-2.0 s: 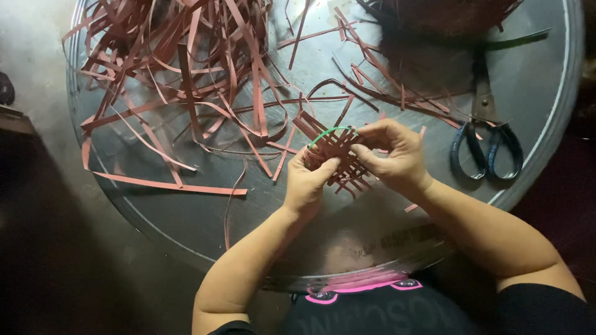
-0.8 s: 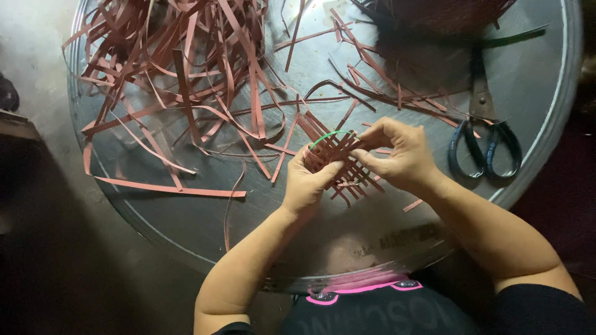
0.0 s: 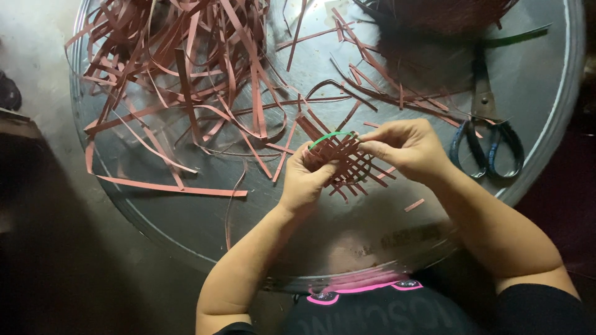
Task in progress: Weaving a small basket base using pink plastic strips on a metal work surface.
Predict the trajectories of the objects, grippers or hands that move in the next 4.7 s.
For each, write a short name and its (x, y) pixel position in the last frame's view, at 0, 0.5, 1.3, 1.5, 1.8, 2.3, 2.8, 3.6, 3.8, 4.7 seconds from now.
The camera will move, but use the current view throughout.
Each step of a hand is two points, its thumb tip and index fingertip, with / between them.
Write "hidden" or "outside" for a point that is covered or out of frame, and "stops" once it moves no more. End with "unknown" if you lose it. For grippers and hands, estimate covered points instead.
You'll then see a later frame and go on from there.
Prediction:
pink woven basket base with green ring: (342, 160) (344, 162) (343, 162) (341, 158) (342, 158) (342, 161) (341, 162) (315, 143) (313, 141) (348, 185)
left hand: (349, 161)/(340, 151) (351, 164)/(344, 155) (346, 164)/(342, 152) (344, 160)/(337, 151) (342, 160)/(337, 151) (352, 162)/(344, 154) (344, 162)/(339, 152) (318, 140)/(307, 117) (317, 137)/(305, 116) (350, 189)/(351, 167)
right hand: (361, 148)/(359, 141) (360, 153)/(360, 143) (359, 155)/(356, 134) (377, 124)/(373, 103) (371, 138)/(366, 124) (368, 149)/(360, 143) (361, 151)/(358, 150) (375, 120)/(366, 110) (377, 115)/(368, 117) (367, 132)/(359, 130)

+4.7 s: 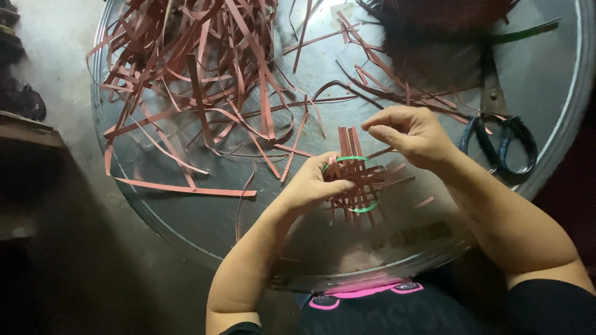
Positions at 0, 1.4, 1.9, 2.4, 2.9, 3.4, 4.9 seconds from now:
left hand: (356, 187)/(357, 165) (350, 164)/(349, 173) (349, 161)/(354, 167) (346, 164)/(349, 171) (346, 162)/(339, 174) stops
right hand: (371, 130)/(364, 128) (358, 164)/(350, 150) (360, 165)/(354, 160) (365, 174)/(357, 173) (362, 179)/(355, 170) (363, 189)/(352, 171) (358, 175)/(355, 165)

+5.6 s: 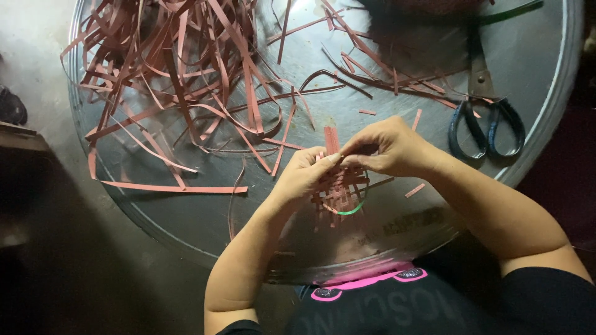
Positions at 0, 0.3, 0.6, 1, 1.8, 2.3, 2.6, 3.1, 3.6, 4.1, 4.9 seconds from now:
pink woven basket base with green ring: (342, 185) (342, 185) (342, 186) (341, 185) (343, 186) (344, 186) (343, 185) (326, 155) (334, 145) (341, 134) (326, 149)
left hand: (337, 156)/(335, 167) (337, 157)/(335, 166) (337, 157)/(333, 168) (336, 154)/(329, 168) (339, 161)/(342, 168) (337, 162)/(341, 167) (338, 161)/(339, 167) (313, 148)/(316, 147) (345, 171)/(360, 165) (304, 157)/(283, 110) (322, 149)/(307, 116)
right hand: (348, 160)/(342, 155) (343, 157)/(341, 155) (346, 155)/(341, 152) (345, 161)/(344, 158) (349, 152)/(346, 154) (347, 166)/(345, 163) (346, 164)/(344, 161) (377, 107)/(371, 82) (351, 154)/(342, 144) (364, 139)/(358, 129) (340, 157)/(333, 151)

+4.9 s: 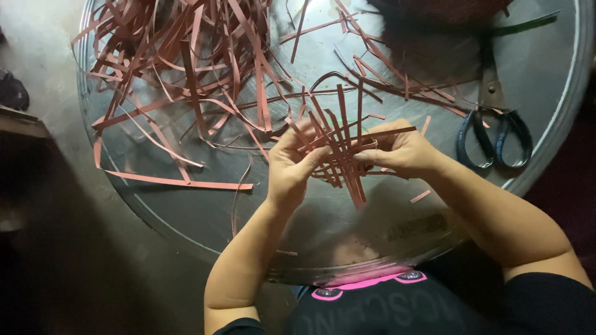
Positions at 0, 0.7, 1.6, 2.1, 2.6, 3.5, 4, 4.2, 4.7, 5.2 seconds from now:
pink woven basket base with green ring: (337, 149) (327, 143) (331, 146) (341, 162) (347, 180) (347, 201) (346, 151) (346, 131) (332, 139) (348, 149)
left hand: (334, 148)/(321, 116) (319, 135)/(308, 123) (330, 139)/(317, 119) (340, 149)/(333, 132) (349, 155)/(348, 152) (354, 173)/(369, 158) (318, 128)/(360, 137) (253, 133)/(333, 107) (331, 138)/(325, 125) (347, 141)/(343, 132)
right hand: (351, 158)/(344, 151) (355, 160)/(349, 149) (355, 159)/(350, 145) (387, 126)/(379, 109) (386, 110)/(374, 103) (364, 180)/(343, 134) (363, 136)/(368, 124) (369, 114)/(375, 111) (365, 121)/(362, 112) (371, 120)/(361, 111)

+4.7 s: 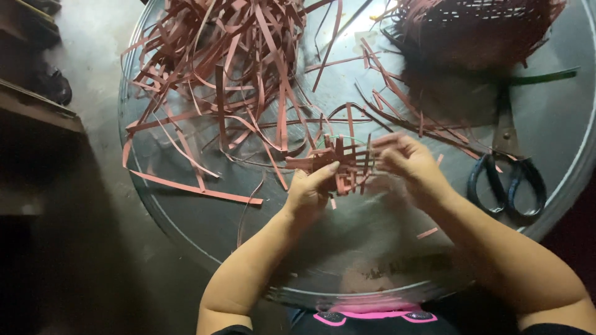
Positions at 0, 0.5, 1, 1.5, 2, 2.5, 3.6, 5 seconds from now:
pink woven basket base with green ring: (343, 166) (356, 177) (356, 180) (357, 181) (355, 181) (352, 176) (355, 181) (353, 183)
left hand: (341, 165)/(337, 151) (356, 170)/(353, 161) (355, 177)/(353, 168) (363, 174)/(360, 164) (363, 176)/(359, 164) (363, 173)/(360, 160) (367, 176)/(364, 162) (360, 176)/(356, 162)
right hand: (377, 153)/(375, 143) (381, 152)/(373, 143) (374, 164)/(373, 146) (377, 163)/(371, 164) (371, 178)/(368, 163) (363, 178)/(361, 160) (368, 166)/(368, 154) (368, 173)/(368, 159)

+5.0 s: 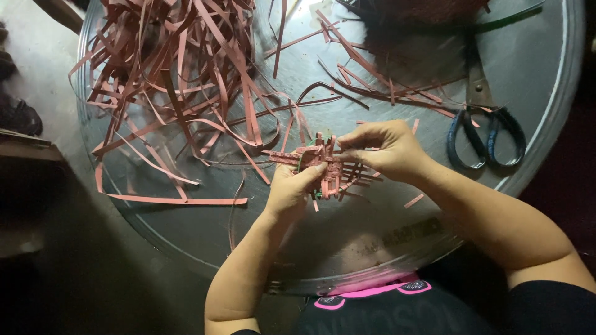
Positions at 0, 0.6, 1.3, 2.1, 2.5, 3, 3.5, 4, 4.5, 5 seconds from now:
left hand: (334, 161)/(328, 147) (335, 165)/(327, 144) (338, 165)/(328, 144) (338, 167)/(328, 150) (342, 167)/(332, 146) (337, 167)/(329, 146) (333, 173)/(330, 150) (340, 178)/(334, 152) (341, 176)/(335, 152) (340, 179)/(339, 163)
right hand: (343, 156)/(340, 141) (342, 157)/(339, 139) (343, 160)/(341, 140) (352, 154)/(343, 148) (344, 163)/(344, 145) (343, 161)/(339, 142) (351, 153)/(346, 148) (351, 160)/(346, 153) (349, 158)/(344, 152) (318, 138)/(317, 124)

